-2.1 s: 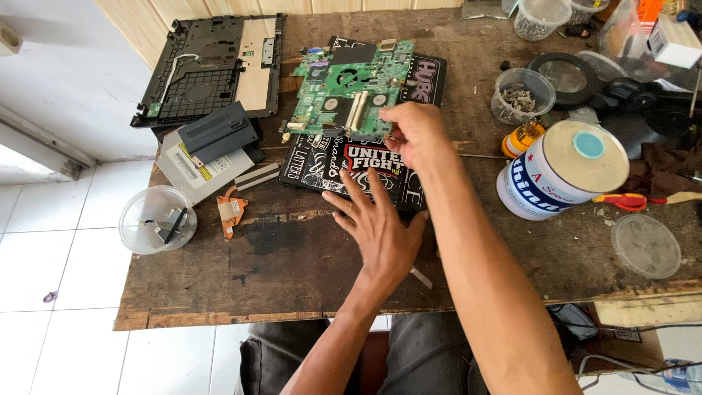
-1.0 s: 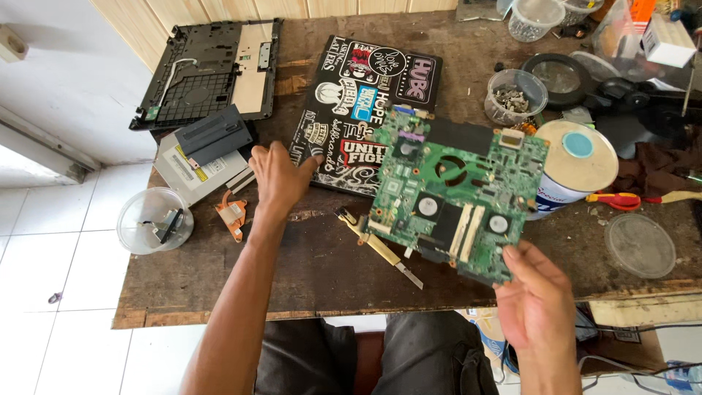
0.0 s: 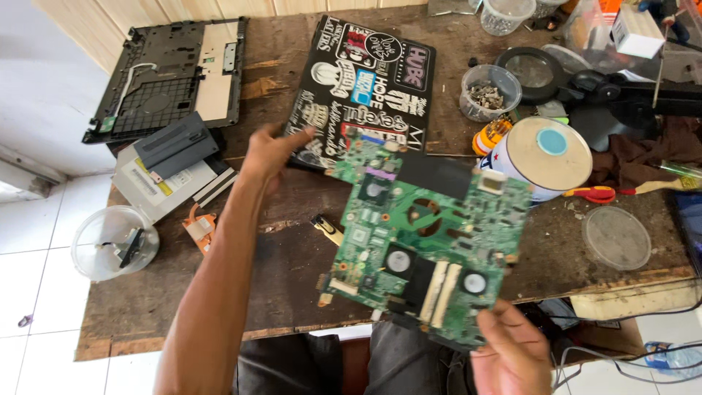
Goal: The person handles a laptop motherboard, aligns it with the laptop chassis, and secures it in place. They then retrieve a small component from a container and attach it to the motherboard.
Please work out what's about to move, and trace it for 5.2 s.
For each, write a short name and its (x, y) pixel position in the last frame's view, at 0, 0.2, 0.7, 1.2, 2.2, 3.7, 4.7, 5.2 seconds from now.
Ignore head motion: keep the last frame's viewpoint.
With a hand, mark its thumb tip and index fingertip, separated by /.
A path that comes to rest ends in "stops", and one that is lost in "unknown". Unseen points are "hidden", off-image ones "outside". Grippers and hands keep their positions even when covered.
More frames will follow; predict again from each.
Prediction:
green laptop motherboard: (426, 236) (400, 238) (375, 204) (330, 207) (338, 218) stops
black sticker-covered laptop chassis: (364, 97) (358, 96) (314, 156) stops
left hand: (314, 131)/(286, 125) (299, 121)/(274, 119) (270, 237)/(266, 221) (283, 248)/(272, 219) (286, 245)/(274, 215) (284, 246)/(273, 220) stops
right hand: (485, 318)/(478, 292) (446, 315)/(445, 297) (396, 286)/(399, 269) (357, 294)/(377, 286) (396, 247)/(397, 238) (405, 245)/(405, 238) (400, 248)/(402, 239) (388, 245)/(401, 238)

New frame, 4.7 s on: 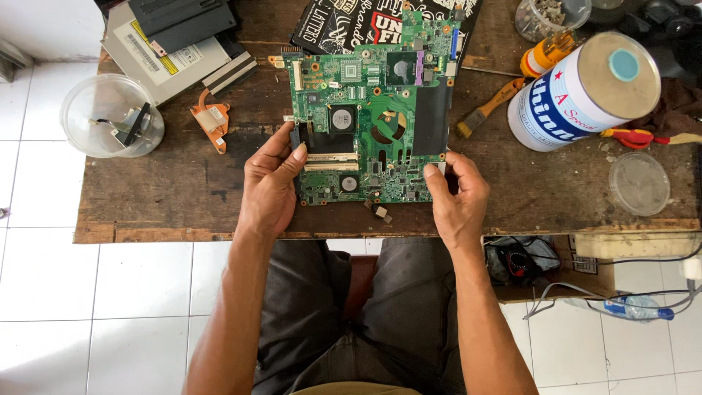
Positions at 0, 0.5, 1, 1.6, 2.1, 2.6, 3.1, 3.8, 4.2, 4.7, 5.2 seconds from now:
green laptop motherboard: (371, 123) (372, 125) (371, 127) (370, 129) (369, 129) (368, 130) (367, 130) (365, 129) (368, 129) (344, 158) (321, 171)
pale yellow utility knife: hidden (442, 143) (442, 143) (442, 143) (442, 143) (442, 143) (442, 143) (442, 143) (442, 143) (442, 143) (421, 116)
left hand: (303, 149)/(292, 120) (305, 151)/(293, 123) (305, 153)/(293, 125) (306, 154)/(293, 126) (305, 154)/(292, 126) (305, 153)/(292, 124) (305, 152)/(292, 124) (306, 153)/(293, 124) (305, 153)/(293, 125) (295, 177)/(283, 150) (256, 185)/(245, 164)
right hand: (431, 167)/(434, 158) (421, 162)/(435, 156) (383, 217)/(403, 204) (406, 198)/(401, 191) (374, 215)/(374, 212) (390, 213)/(388, 195) (396, 206)/(392, 191) (378, 219)/(375, 202) (409, 200)/(408, 186) (424, 184)/(438, 157) (431, 146)/(438, 124)

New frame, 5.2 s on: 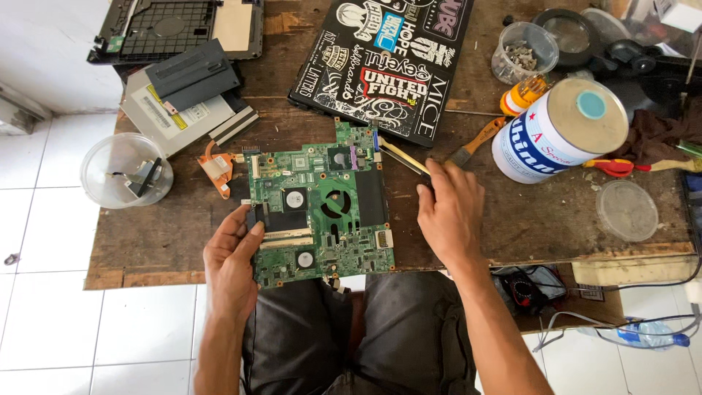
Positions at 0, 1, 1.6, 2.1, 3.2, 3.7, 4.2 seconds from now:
green laptop motherboard: (320, 211) (323, 210) (324, 207) (329, 199) (382, 164) stops
pale yellow utility knife: (409, 160) (475, 202) (510, 209) stops
paintbrush with orange wooden handle: (478, 142) (488, 140) (489, 153) (483, 149) (485, 155) stops
left hand: (259, 227)/(249, 207) (263, 227)/(254, 205) (265, 224)/(256, 200) (276, 222)/(261, 188) (330, 198)/(316, 164) (322, 200)/(310, 166) (318, 200)/(307, 168)
right hand: (423, 184)/(428, 164) (438, 179)/(454, 153) (486, 187)/(486, 176) (476, 185)/(482, 169) (444, 219)/(442, 217) stops

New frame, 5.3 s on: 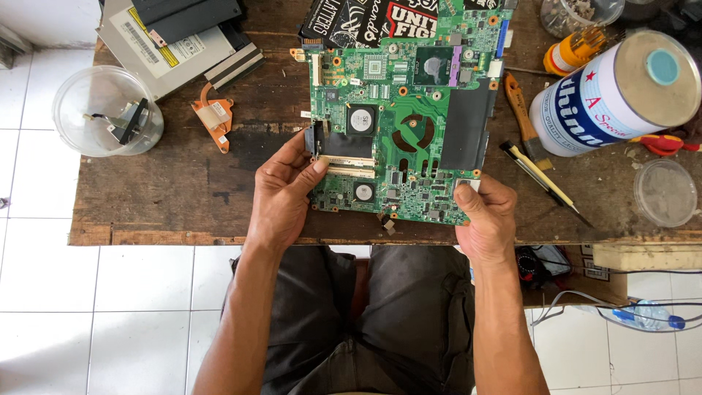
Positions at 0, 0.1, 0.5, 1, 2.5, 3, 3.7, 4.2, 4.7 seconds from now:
green laptop motherboard: (399, 124) (399, 124) (398, 124) (397, 124) (398, 128) (421, 172) (408, 215) (387, 207) (390, 208)
left hand: (328, 160)/(317, 124) (330, 160)/(318, 124) (329, 161)/(319, 126) (329, 170)/(318, 127) (325, 179)/(314, 133) (342, 184)/(345, 166) (338, 215)/(344, 198) (314, 210)/(307, 197) (335, 213)/(328, 180)
right hand: (462, 189)/(461, 190) (461, 188)/(459, 189) (456, 186)/(458, 192) (457, 185)/(456, 189) (452, 176)/(452, 160) (484, 211)/(481, 194) (459, 258)/(480, 224) (436, 251)/(461, 209) (448, 243)/(464, 205)

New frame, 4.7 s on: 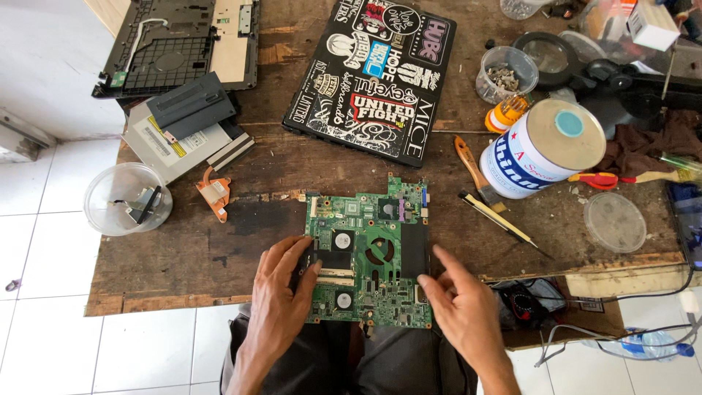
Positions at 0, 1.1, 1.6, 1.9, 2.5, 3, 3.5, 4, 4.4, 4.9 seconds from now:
left hand: (317, 266)/(309, 237) (297, 253)/(291, 228) (306, 250)/(299, 225) (321, 225)/(314, 197) (380, 164)/(358, 120) (365, 150)/(304, 96) (358, 151)/(301, 96) (360, 153)/(302, 94) (411, 181)/(372, 105) (422, 140)/(391, 103)
right hand: (422, 284)/(433, 249) (445, 243)/(436, 230) (420, 167)/(434, 149) (411, 146)/(426, 144) (417, 150)/(428, 145) (425, 111)/(437, 106) (419, 113)/(435, 105) (422, 109)/(434, 99) (428, 106)/(434, 96) (424, 105)/(430, 85)

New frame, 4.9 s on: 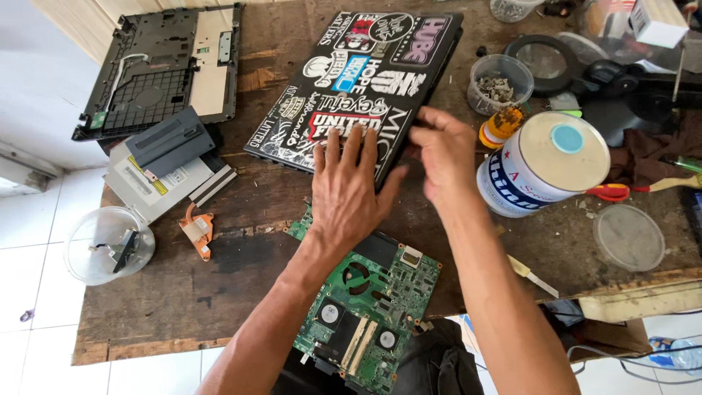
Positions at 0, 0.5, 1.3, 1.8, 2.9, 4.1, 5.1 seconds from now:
black sticker-covered laptop chassis: (356, 97) (348, 91) (353, 91) (357, 91) (326, 103) (318, 109) (319, 113)
left hand: (406, 169)/(372, 131) (362, 151)/(346, 132) (315, 109)/(301, 122) (324, 117)/(313, 116) outside/(198, 44) (147, 13)/(174, 27) (374, 249)/(366, 217)
right hand: (410, 128)/(415, 106) (393, 147)/(396, 113) (372, 123)/(387, 75) (389, 68)/(411, 50) (408, 147)/(422, 115) (403, 170)/(421, 144) (400, 196)/(412, 178)

